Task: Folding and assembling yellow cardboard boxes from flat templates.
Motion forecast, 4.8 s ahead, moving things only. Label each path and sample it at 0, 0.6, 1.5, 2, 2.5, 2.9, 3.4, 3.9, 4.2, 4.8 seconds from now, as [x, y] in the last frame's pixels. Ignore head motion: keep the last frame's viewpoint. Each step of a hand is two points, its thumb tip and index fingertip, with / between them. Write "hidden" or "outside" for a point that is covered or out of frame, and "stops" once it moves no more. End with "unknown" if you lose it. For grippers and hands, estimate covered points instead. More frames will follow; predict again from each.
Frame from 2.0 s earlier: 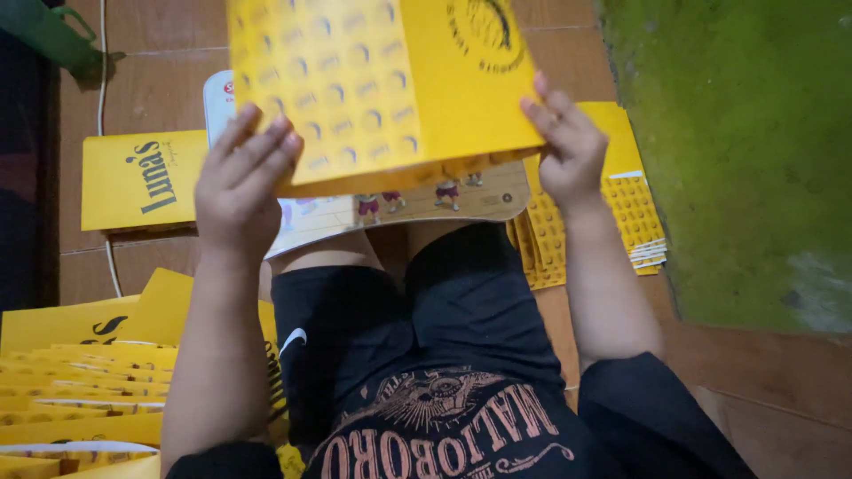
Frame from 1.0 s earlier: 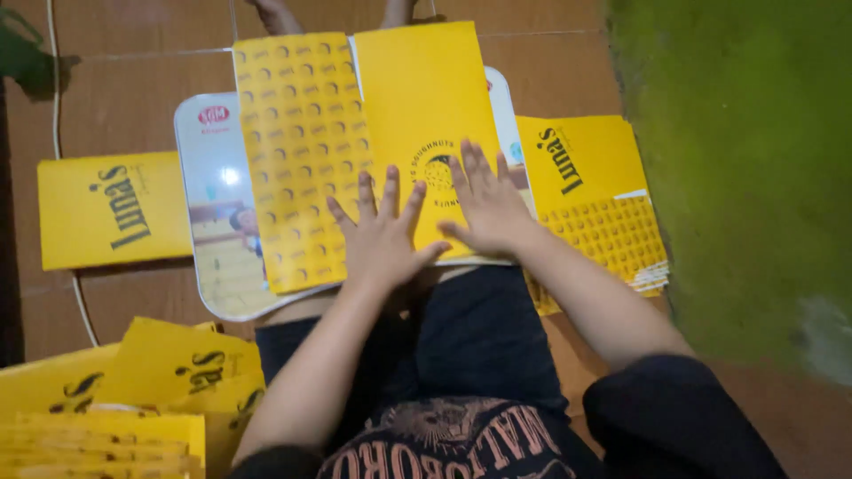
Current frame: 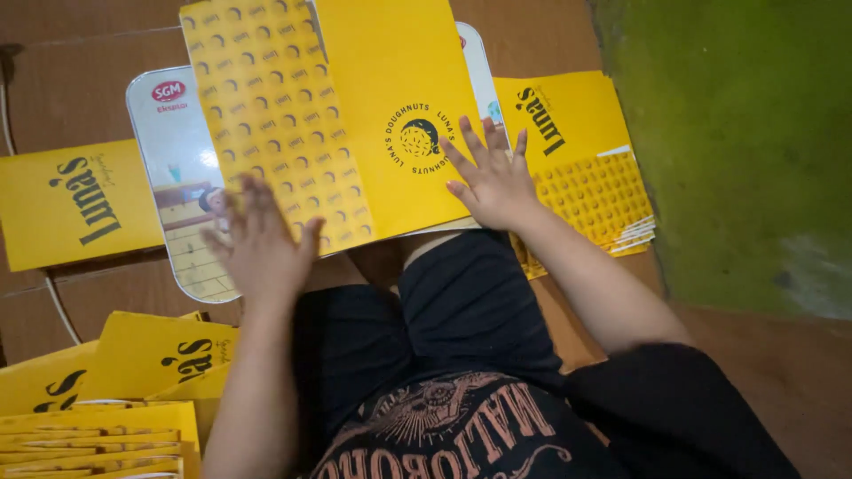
yellow cardboard box template: [338, 113] [347, 121] [340, 138] [346, 149] [354, 173] [444, 218] [442, 184] [438, 150] [436, 132] [415, 128]
left hand: [320, 219]/[267, 184] [306, 222]/[246, 194] [311, 243]/[232, 191] [367, 262]/[289, 268] [364, 205]/[348, 220] [397, 168]/[315, 115] [380, 163]/[350, 136] [389, 196]/[342, 144] [383, 196]/[357, 161] [373, 194]/[333, 151]
right hand: [450, 182]/[442, 144] [201, 150]/[179, 89] [403, 242]/[394, 185] [461, 166]/[421, 127] [439, 272]/[433, 170] [501, 150]/[571, 148] [480, 116]/[560, 132] [453, 188]/[489, 138] [439, 159]/[487, 136] [410, 298]/[414, 188]

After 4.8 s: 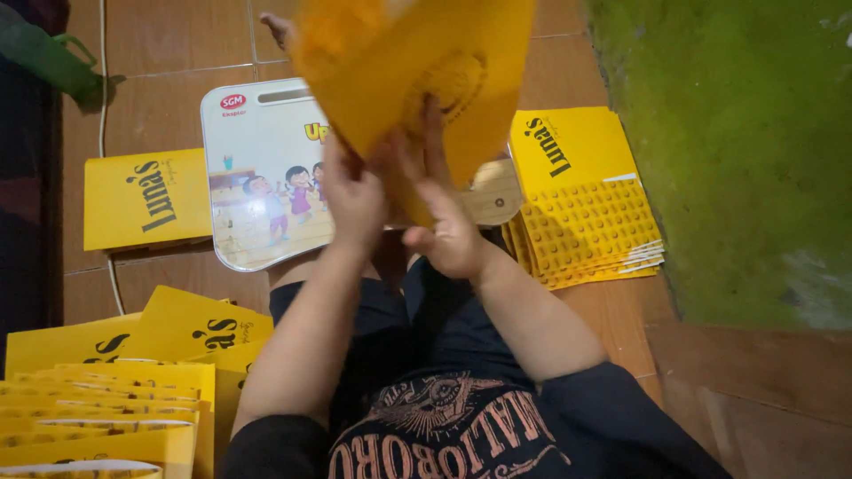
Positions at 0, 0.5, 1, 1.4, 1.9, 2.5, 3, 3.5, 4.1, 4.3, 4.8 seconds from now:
yellow cardboard box template: [419, 93] [404, 148] [408, 137] [424, 139] [415, 149] [433, 168] [447, 160] stops
left hand: [385, 162]/[352, 118] [309, 126]/[334, 109] [330, 134]/[305, 81] [348, 101]/[329, 73] [333, 108]/[320, 105] [449, 93]/[431, 55] [444, 57]/[434, 59] [437, 43]/[431, 59] [440, 59]/[428, 67] [430, 54]/[425, 72] [442, 58]/[448, 40]
right hand: [405, 234]/[414, 138] [490, 217]/[451, 127] [468, 148]/[540, 51] [511, 119]/[544, 50] [505, 91]/[523, 78] [489, 92]/[511, 75] [524, 89]/[514, 65] [545, 77]/[532, 82] [533, 83]/[543, 75] [550, 84]/[541, 83] [556, 73]/[542, 79]

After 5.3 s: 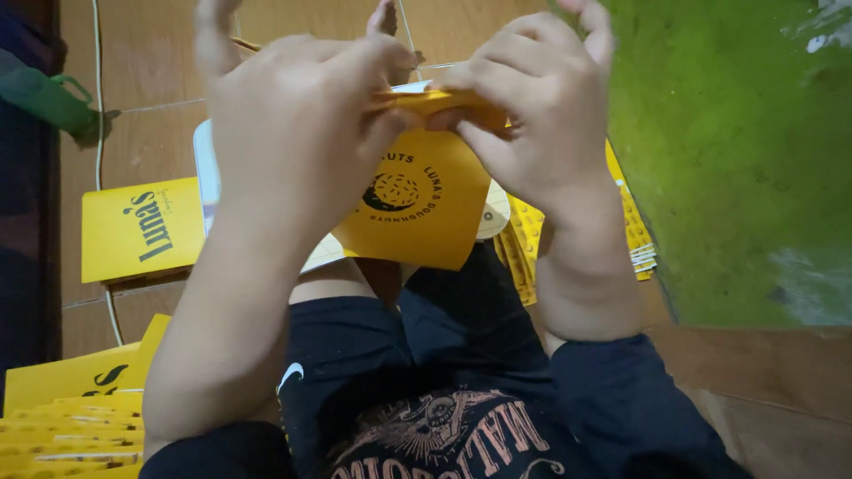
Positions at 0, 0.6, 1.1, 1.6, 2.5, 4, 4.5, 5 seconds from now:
yellow cardboard box template: [403, 180] [398, 184] [393, 176] [388, 176] [392, 186] [369, 183] [372, 162] [378, 169]
left hand: [392, 96]/[392, 59] [351, 127]/[322, 114] [295, 123]/[305, 78] [279, 110]/[278, 89] [313, 129]/[307, 108] [234, 121]/[233, 129] [325, 169]/[306, 154] [323, 152]/[306, 134]
right hand: [430, 116]/[441, 78] [386, 102]/[382, 94] [382, 97]/[377, 87] [323, 128]/[319, 105] [325, 112]/[344, 106] [386, 121]/[398, 90] [435, 138]/[448, 95] [422, 137]/[445, 83]

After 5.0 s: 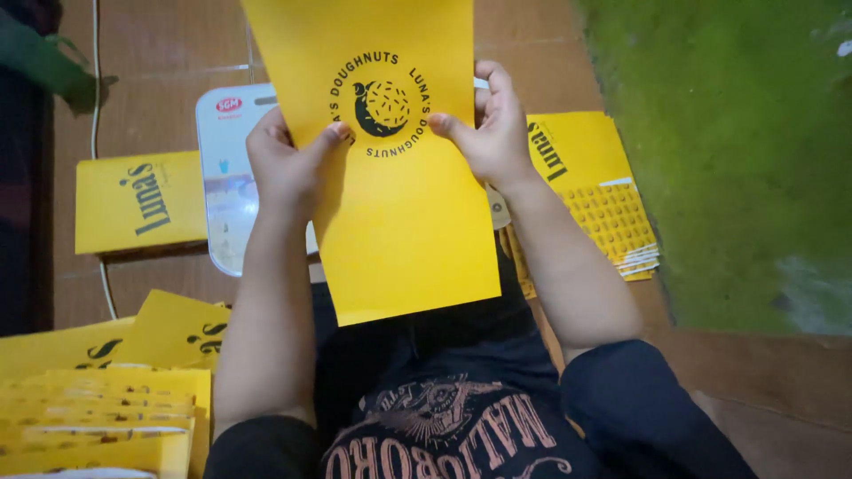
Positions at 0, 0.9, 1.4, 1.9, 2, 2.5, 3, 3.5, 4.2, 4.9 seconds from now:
yellow cardboard box template: [393, 153] [397, 197] [402, 185] [401, 185] [400, 187] [399, 185] [400, 191] [397, 180] stops
left hand: [338, 133]/[321, 114] [368, 140]/[350, 106] [384, 138]/[332, 89] [386, 138]/[333, 87] [384, 137]/[333, 87] [389, 158]/[331, 88] [374, 183]/[332, 98] [342, 185]/[323, 129] [341, 196]/[339, 185] [341, 194]/[339, 184]
right hand: [439, 121]/[466, 66] [372, 177]/[370, 122] [383, 127]/[396, 71] [380, 128]/[385, 76] [384, 120]/[397, 64] [399, 155]/[411, 91] [377, 175]/[398, 95] [435, 166]/[433, 138] [443, 191]/[439, 168] [444, 195]/[440, 170]

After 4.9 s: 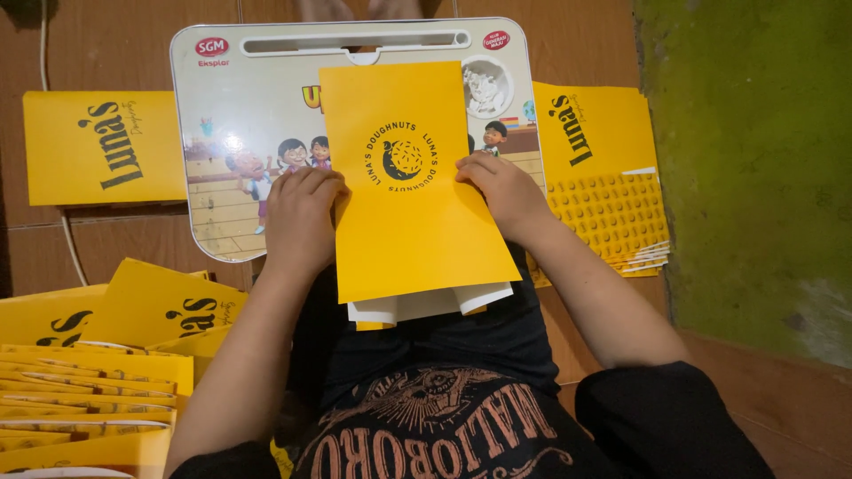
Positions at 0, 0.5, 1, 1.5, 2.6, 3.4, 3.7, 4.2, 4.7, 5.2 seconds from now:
yellow cardboard box template: [409, 186] [411, 186] [402, 168] [402, 163] [407, 175] [401, 181] [401, 183] [405, 181] [419, 159] [408, 163]
left hand: [349, 201]/[348, 189] [343, 193]/[343, 191] [311, 146]/[307, 131] [312, 138]/[313, 97] [314, 163]/[321, 124] [345, 200]/[345, 208] [339, 199]/[342, 208] [326, 185]/[321, 182] [429, 143]/[447, 93] [416, 169]/[396, 121]
right hand: [463, 208]/[461, 180] [465, 173]/[459, 176] [463, 141]/[463, 95] [489, 128]/[501, 99] [506, 122]/[505, 125] [461, 194]/[463, 199] [459, 192]/[464, 197] [469, 157]/[477, 161] [494, 111]/[491, 106] [542, 75]/[527, 66]

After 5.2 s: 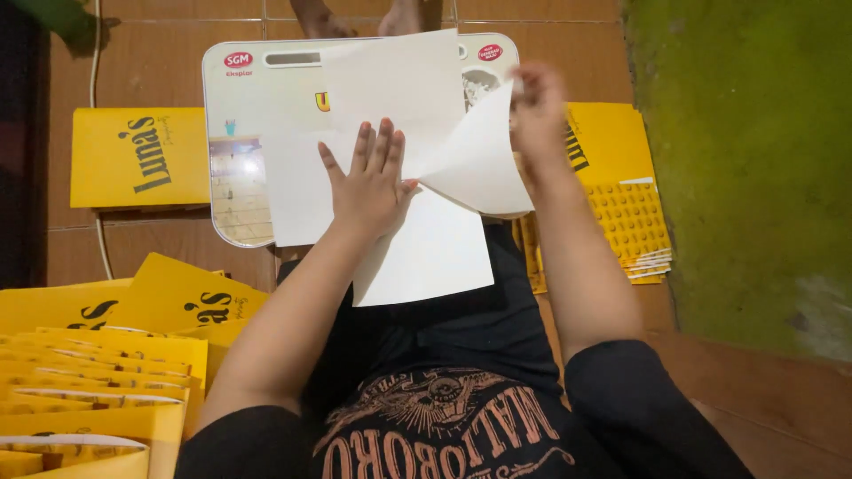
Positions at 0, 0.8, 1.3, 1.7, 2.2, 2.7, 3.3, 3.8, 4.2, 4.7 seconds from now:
yellow cardboard box template: [406, 170] [399, 174] [404, 174] [403, 164] [402, 165] [400, 168] [396, 180] [396, 169] [385, 155] [392, 158]
left hand: [414, 176]/[395, 131] [426, 195]/[379, 125] [401, 167]/[374, 124] [397, 163]/[372, 124] [394, 155]/[366, 116] [392, 170]/[370, 124] [401, 214]/[374, 172] [388, 241]/[359, 196] [381, 233]/[352, 189] [389, 224]/[358, 180]
right hand: [531, 84]/[517, 77] [392, 122]/[416, 85] [445, 156]/[473, 121] [397, 110]/[424, 63] [418, 90]/[454, 49] [443, 146]/[447, 119] [373, 144]/[379, 107] [340, 123]/[347, 74] [298, 87]/[307, 35] [370, 52]/[372, 42]

